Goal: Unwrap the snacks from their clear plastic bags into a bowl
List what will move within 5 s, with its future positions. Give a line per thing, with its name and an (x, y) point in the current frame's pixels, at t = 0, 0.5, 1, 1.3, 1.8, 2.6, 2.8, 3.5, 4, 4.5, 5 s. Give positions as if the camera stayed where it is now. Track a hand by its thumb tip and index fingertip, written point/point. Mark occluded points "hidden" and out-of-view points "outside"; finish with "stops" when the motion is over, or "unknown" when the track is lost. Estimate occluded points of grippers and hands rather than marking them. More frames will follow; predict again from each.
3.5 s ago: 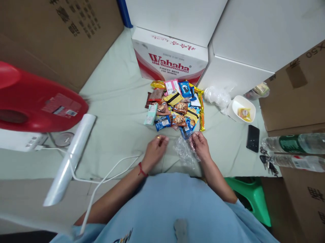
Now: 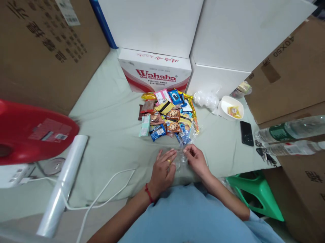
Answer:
clear plastic wrap: (181, 153) (193, 158) (196, 156) (194, 153) (182, 152) (173, 163) (169, 163) (177, 165) (171, 163) (177, 165) (179, 163)
left hand: (173, 165)/(181, 156) (192, 157)/(186, 148) (190, 154)/(189, 157) (188, 154)/(188, 157) (177, 156)/(175, 160) (153, 157)/(150, 160) (147, 166)/(143, 160) (156, 151)/(157, 156) (147, 149)/(149, 155) (161, 161)/(163, 151) (164, 166)/(165, 151)
right hand: (183, 150)/(186, 153) (195, 156)/(196, 160) (208, 151)/(198, 155) (193, 156)/(195, 157) (180, 161)/(179, 156) (194, 155)/(195, 156) (193, 156)/(195, 158) (200, 161)/(198, 157) (190, 140)/(189, 143) (195, 137)/(195, 137) (200, 173)/(194, 163)

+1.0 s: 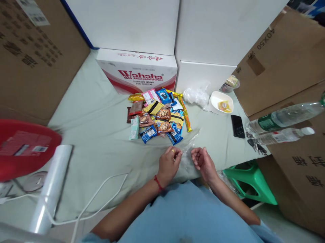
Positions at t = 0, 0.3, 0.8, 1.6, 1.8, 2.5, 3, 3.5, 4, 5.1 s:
clear plastic wrap: (188, 154) (185, 151) (173, 151) (165, 163) (161, 164) (169, 165) (164, 163) (170, 164) (173, 162) (174, 165)
reddish-brown snack packet: (146, 120) (146, 120) (146, 120) (146, 120) (146, 120) (146, 120) (146, 120) (146, 120) (146, 120) (183, 148)
left hand: (181, 152)/(182, 156) (180, 153)/(180, 156) (168, 156)/(167, 160) (143, 160)/(141, 163) (138, 169)/(135, 164) (147, 153)/(149, 158) (137, 152)/(140, 157) (153, 163)/(155, 152) (158, 167)/(157, 152) (158, 167)/(157, 151)
right hand: (199, 148)/(190, 153) (185, 154)/(187, 155) (171, 161)/(171, 155) (186, 153)/(187, 154) (185, 154)/(188, 155) (192, 158)/(191, 154) (181, 138)/(182, 142) (186, 134)/(187, 135) (194, 170)/(188, 160) (187, 141)/(189, 145)

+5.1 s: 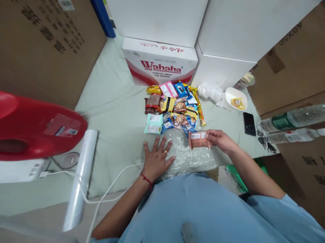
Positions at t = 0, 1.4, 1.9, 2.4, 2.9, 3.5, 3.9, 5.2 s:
clear plastic wrap: (189, 155) (182, 156) (181, 144) (183, 143) (179, 144) (182, 147) (192, 141) (188, 137)
reddish-brown snack packet: (199, 140) (183, 145) (183, 145) (185, 144) (180, 145) (180, 147) (187, 142) (188, 137)
left hand: (173, 156)/(172, 142) (160, 174)/(169, 167) (158, 144)/(156, 142) (177, 155)/(185, 147) (179, 153)/(185, 146) (164, 141)/(159, 138) (186, 148)/(188, 144) (167, 156)/(167, 150)
right hand: (204, 134)/(205, 137) (208, 168)/(203, 165) (203, 138)/(201, 138) (183, 128)/(180, 118) (189, 147)/(188, 148) (186, 155)/(178, 152) (194, 154)/(184, 150) (191, 144)/(184, 140)

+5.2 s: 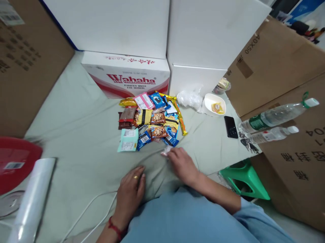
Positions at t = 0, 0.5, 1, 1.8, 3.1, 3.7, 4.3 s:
clear plastic wrap: (167, 151) (193, 122) (209, 103) stops
reddish-brown snack packet: (167, 151) (192, 123) (209, 103) stops
clear plastic wrap: hidden hidden hidden (167, 143) (171, 151) (179, 149) (176, 149)
left hand: (144, 176)/(145, 169) (140, 180)/(145, 173) (140, 179)/(144, 173) (161, 142)/(160, 145) (158, 148)/(158, 147) (180, 154)/(174, 151) (156, 151)/(156, 152)

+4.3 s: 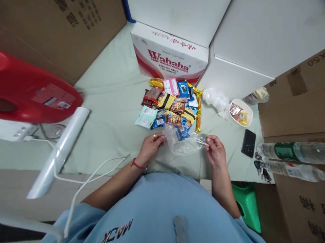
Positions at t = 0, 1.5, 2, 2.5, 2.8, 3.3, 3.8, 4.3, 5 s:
clear plastic wrap: (185, 142) (172, 153) (184, 157) (181, 155) (180, 153) (178, 154) (179, 156) stops
yellow snack packet with black stripe: (166, 101) (166, 101) (166, 101) (166, 101) (166, 101) (187, 101) (183, 103) (177, 105) (179, 107)
left hand: (166, 137)/(165, 137) (148, 130)/(149, 128) (170, 150)/(175, 142) (162, 150)/(166, 137) (162, 150)/(167, 138) (163, 152)/(166, 140) (161, 154)/(164, 143) stops
right hand: (207, 139)/(208, 138) (200, 142)/(200, 143) (205, 153)/(204, 145) (213, 130)/(209, 129) (176, 97)/(170, 91) (186, 103)/(187, 99) (182, 104)/(183, 102) (182, 111)/(177, 107) (180, 104)/(179, 103)

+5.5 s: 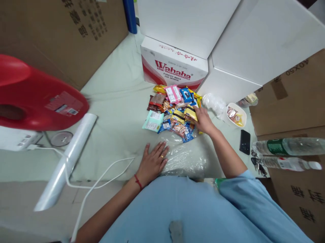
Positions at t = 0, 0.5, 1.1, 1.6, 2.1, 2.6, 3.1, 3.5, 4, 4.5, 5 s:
clear plastic wrap: (185, 157) (183, 160) (179, 160) (177, 160) (178, 159) (181, 152) (175, 148) (176, 147) (176, 150) (180, 152) (180, 151)
yellow snack packet with black stripe: (191, 114) (183, 151) (182, 151) (178, 152) (182, 153) (182, 153) (179, 153) (182, 151) (182, 152) (178, 151) (178, 150)
left hand: (166, 158)/(171, 148) (164, 162)/(169, 150) (165, 162)/(169, 150) (163, 163)/(167, 150) (153, 180)/(163, 175) (163, 149)/(160, 152) (160, 143)/(159, 139) (175, 161)/(185, 150) (176, 159)/(184, 152) (159, 153)/(167, 151) (168, 151)/(166, 153)
right hand: (190, 118)/(191, 106) (185, 159)/(180, 143) (185, 156)/(180, 146) (179, 156)/(176, 145) (194, 186)/(192, 178) (202, 156)/(201, 157) (183, 156)/(178, 152) (183, 152)/(180, 152) (184, 144)/(183, 145) (182, 158)/(175, 154) (179, 158)/(172, 157)

